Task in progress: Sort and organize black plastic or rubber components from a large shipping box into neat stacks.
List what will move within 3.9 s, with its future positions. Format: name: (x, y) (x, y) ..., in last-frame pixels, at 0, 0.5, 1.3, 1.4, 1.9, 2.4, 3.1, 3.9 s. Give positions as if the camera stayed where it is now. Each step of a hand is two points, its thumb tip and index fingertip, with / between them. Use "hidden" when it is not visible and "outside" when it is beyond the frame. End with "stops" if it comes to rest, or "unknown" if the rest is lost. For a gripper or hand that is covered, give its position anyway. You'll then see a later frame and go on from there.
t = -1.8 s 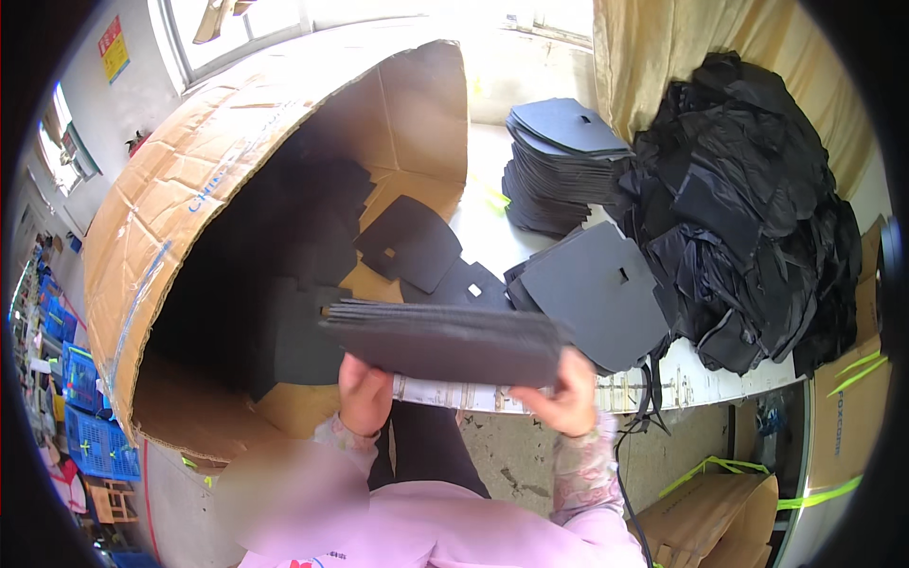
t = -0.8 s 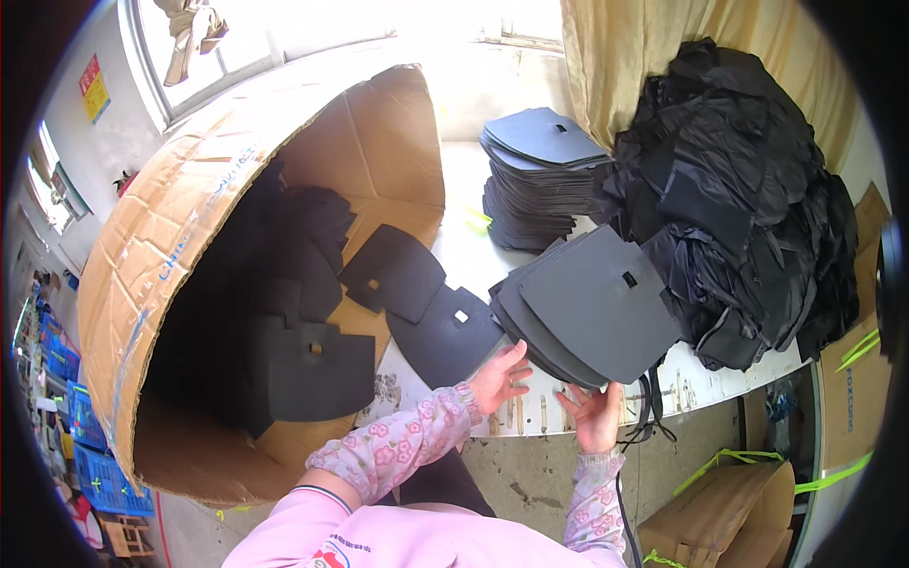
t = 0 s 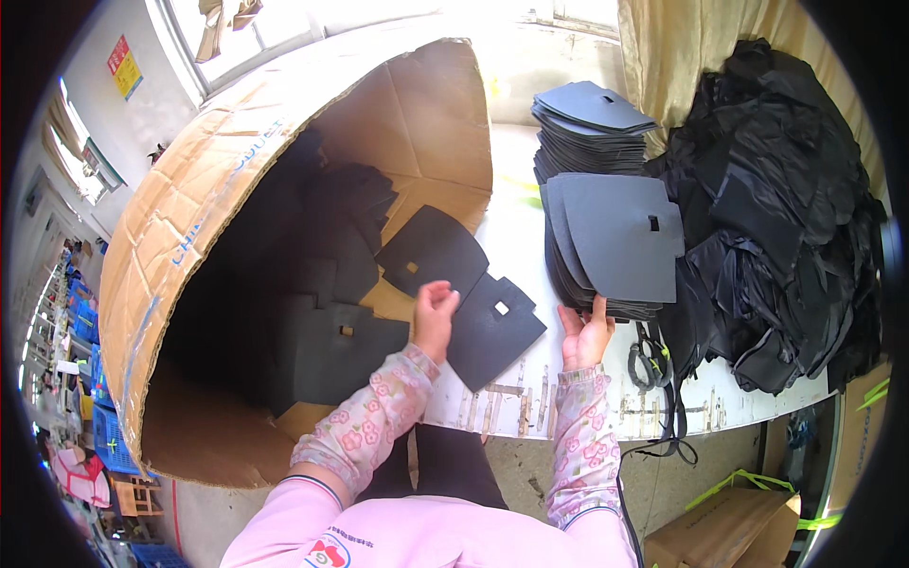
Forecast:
black panel with square hole: (493, 331) (472, 332) (505, 391) (487, 399) (327, 419) (393, 366) hidden hidden
black panel with square hole: (432, 253) (433, 253) (499, 316) (498, 322) (490, 342) stops
left hand: (458, 295)/(451, 286) (451, 289)/(413, 257) (484, 377)/(485, 349) (487, 388)/(486, 361) (466, 384)/(484, 368) (443, 374)/(465, 359) (378, 475)/(387, 475) (323, 499)/(334, 492)
right hand: (604, 297)/(603, 302) (538, 342)/(545, 337) (638, 331)/(651, 274) (631, 333)/(642, 269) (615, 345)/(608, 327) (496, 402)/(498, 337) (427, 355)/(429, 318) (302, 335)/(307, 311)

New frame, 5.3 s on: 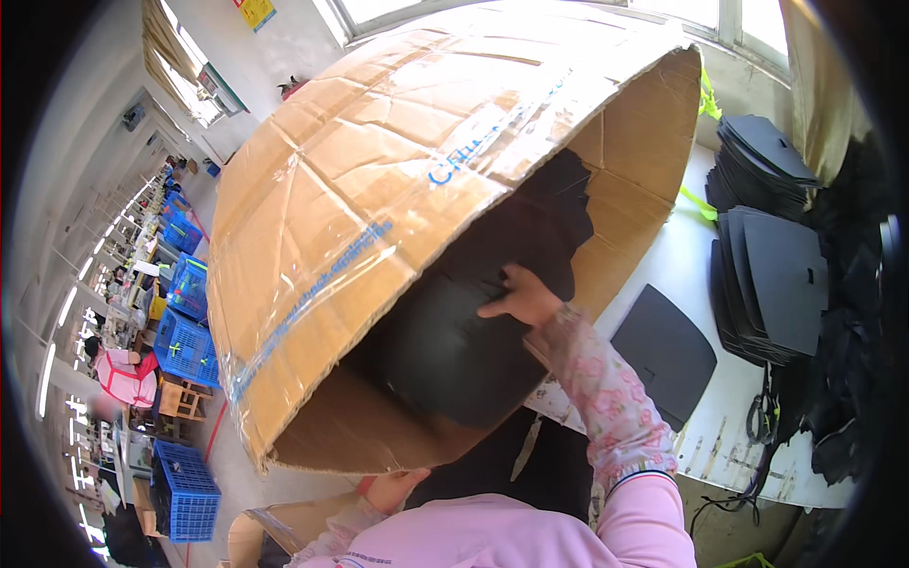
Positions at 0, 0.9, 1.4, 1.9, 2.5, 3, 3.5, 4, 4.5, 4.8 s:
thick bundle of black panels: (462, 338) (638, 384) (627, 380) (631, 382) (632, 368) (639, 361) (622, 371) (650, 364) (656, 386) (643, 403)
left hand: (427, 473)/(433, 459) (561, 442)/(567, 399) (567, 400)/(578, 393) (575, 404)/(587, 395) (580, 411)/(586, 391) (577, 412)/(585, 391) (580, 417)/(583, 393) (583, 417)/(586, 392) (582, 417)/(586, 391) (572, 417)/(579, 392)
right hand: (488, 314)/(491, 267) (716, 423)/(729, 343) (646, 433)/(687, 374) (624, 471)/(645, 422) (695, 320)/(689, 295) (714, 322)/(716, 294) (670, 351)/(673, 328) (747, 366)/(738, 347) (737, 415)/(741, 390) (715, 425)/(713, 400)

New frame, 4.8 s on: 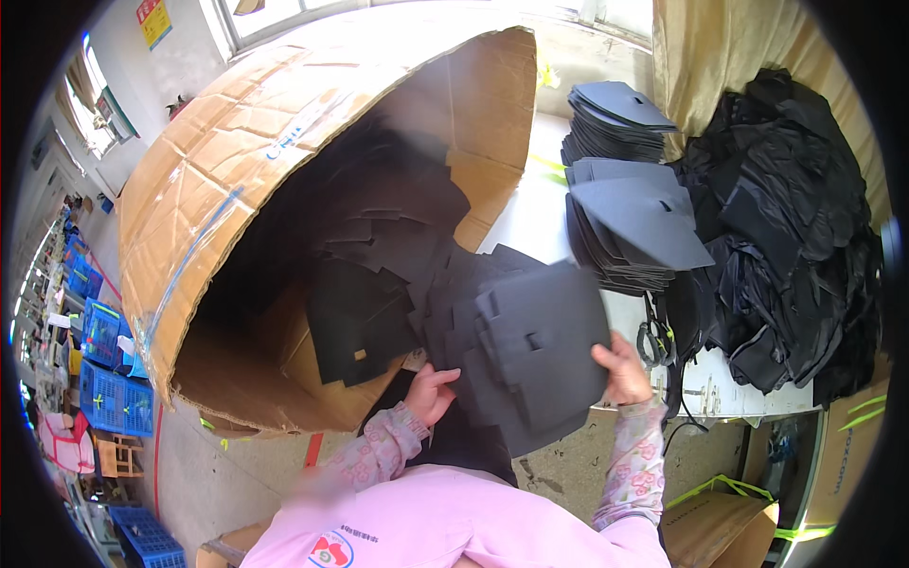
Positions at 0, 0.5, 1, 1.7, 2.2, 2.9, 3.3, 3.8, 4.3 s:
thick bundle of black panels: (518, 345) (495, 342) (467, 309) (500, 323) (493, 321) (506, 323) (499, 320) (493, 314) (499, 330)
left hand: (456, 373)/(457, 350) (428, 369)/(441, 352) (424, 389)/(423, 342) (444, 386)/(426, 324) (442, 391)/(422, 324) (451, 394)/(424, 320) (455, 390)/(436, 329) (435, 390)/(426, 334) (443, 389)/(432, 320)
right hand: (596, 350)/(590, 330) (553, 342)/(552, 320) (521, 375)/(582, 292) (532, 375)/(559, 298) (529, 374)/(556, 299) (565, 359)/(578, 327) (563, 337)/(561, 316) (559, 328)/(567, 307) (544, 356)/(567, 293)

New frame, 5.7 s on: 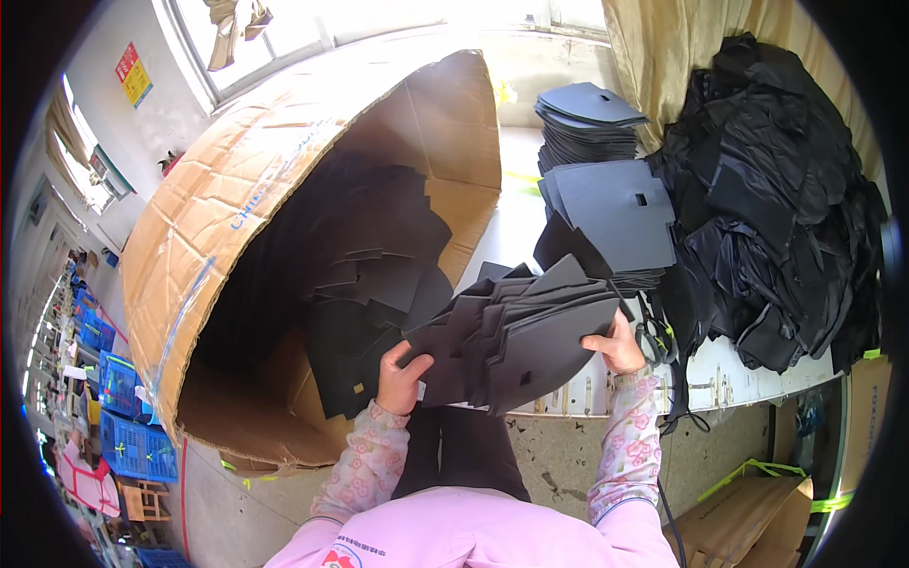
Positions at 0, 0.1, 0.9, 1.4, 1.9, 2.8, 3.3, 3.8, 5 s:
thick bundle of black panels: (514, 337) (509, 337) (501, 323) (497, 319) (492, 325) (508, 333) (504, 340) (497, 338) (501, 331)
left hand: (433, 360)/(434, 339) (436, 360)/(440, 341) (405, 343)/(424, 322) (400, 337)/(418, 316) (383, 333)/(394, 318) (416, 379)/(423, 330) (451, 412)/(412, 316) (466, 400)/(407, 330) (464, 395)/(415, 340)
right hand: (584, 342)/(588, 299) (567, 349)/(573, 301) (558, 349)/(566, 300) (556, 344)/(569, 294) (563, 353)/(581, 304) (566, 356)/(567, 313) (548, 384)/(581, 287) (535, 372)/(563, 301) (550, 356)/(545, 345)

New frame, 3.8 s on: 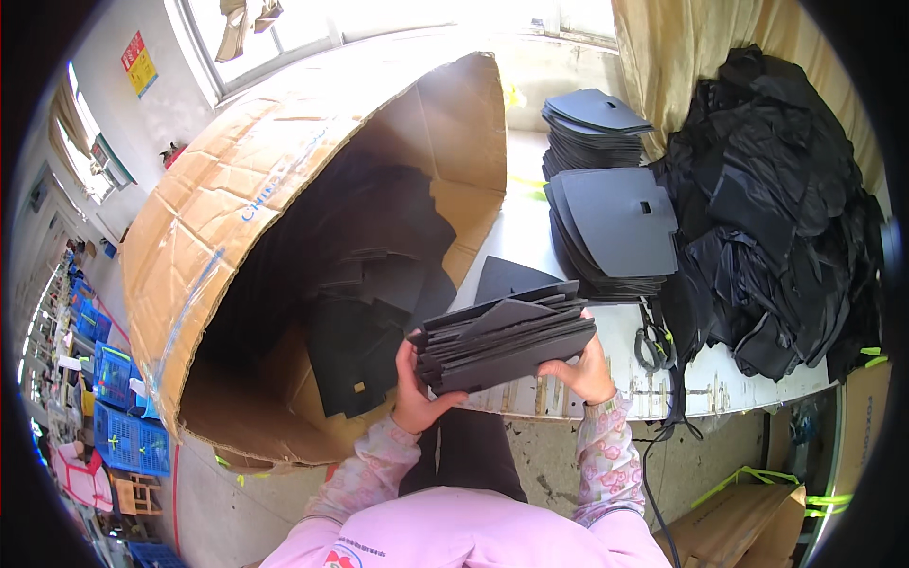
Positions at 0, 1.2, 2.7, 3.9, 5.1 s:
thick bundle of black panels: (501, 339) (503, 333) (430, 354) (412, 354) (434, 346)
black panel with square hole: (608, 293) (608, 293) (561, 301) (532, 312) (542, 312)
left hand: (469, 400)/(411, 329) (466, 396)/(418, 339) (374, 379)/(402, 369) (362, 384)/(394, 372) (386, 376)/(420, 358)
right hand: (538, 374)/(567, 304) (551, 359)/(546, 347) (596, 331)/(607, 322) (500, 354)/(498, 348) (513, 370)/(521, 363)

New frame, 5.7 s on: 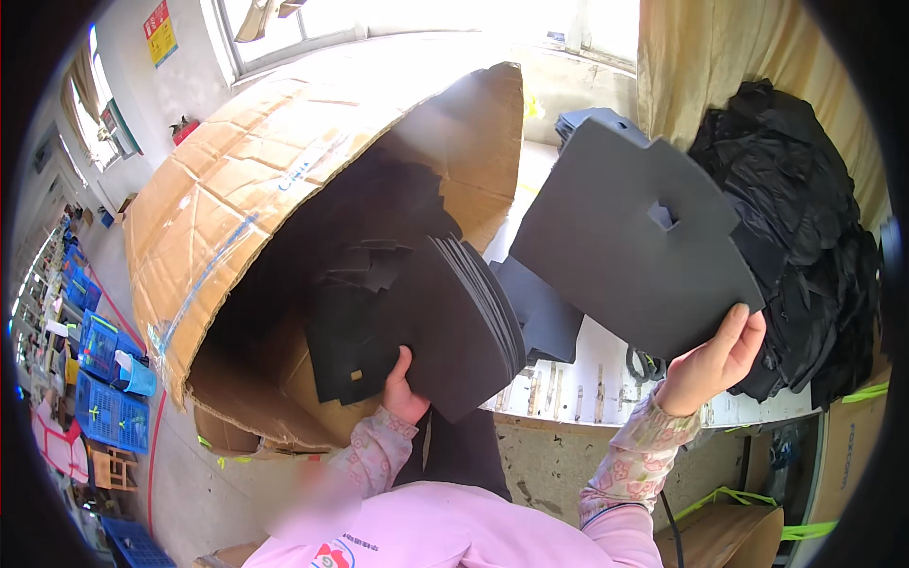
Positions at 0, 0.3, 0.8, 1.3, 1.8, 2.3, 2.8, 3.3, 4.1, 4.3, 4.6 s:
thick bundle of black panels: (457, 327) (451, 357) (461, 332) (514, 241) (494, 299) (571, 240) (716, 159) (632, 220) stops
black panel with square hole: (636, 239) (487, 294) (461, 320) hidden hidden hidden hidden hidden hidden hidden hidden
left hand: (404, 347)/(431, 340) (416, 350)/(435, 345) (411, 350)/(435, 342) (447, 326)/(470, 342) (441, 337)/(469, 350) (508, 236)/(531, 258) (571, 164)/(575, 199) (506, 238)/(519, 248) (353, 403)/(352, 399) (350, 407)/(352, 405) (344, 412)/(349, 409)
right hand: (747, 313)/(743, 299) (517, 393)/(510, 380) (493, 376)/(524, 338) (567, 324)/(587, 291) (549, 348)/(546, 321) (589, 303)/(621, 276) (699, 248)/(735, 217) (623, 264)/(626, 231) (444, 294)/(461, 275) (446, 292)/(469, 278) (414, 303)/(429, 289)

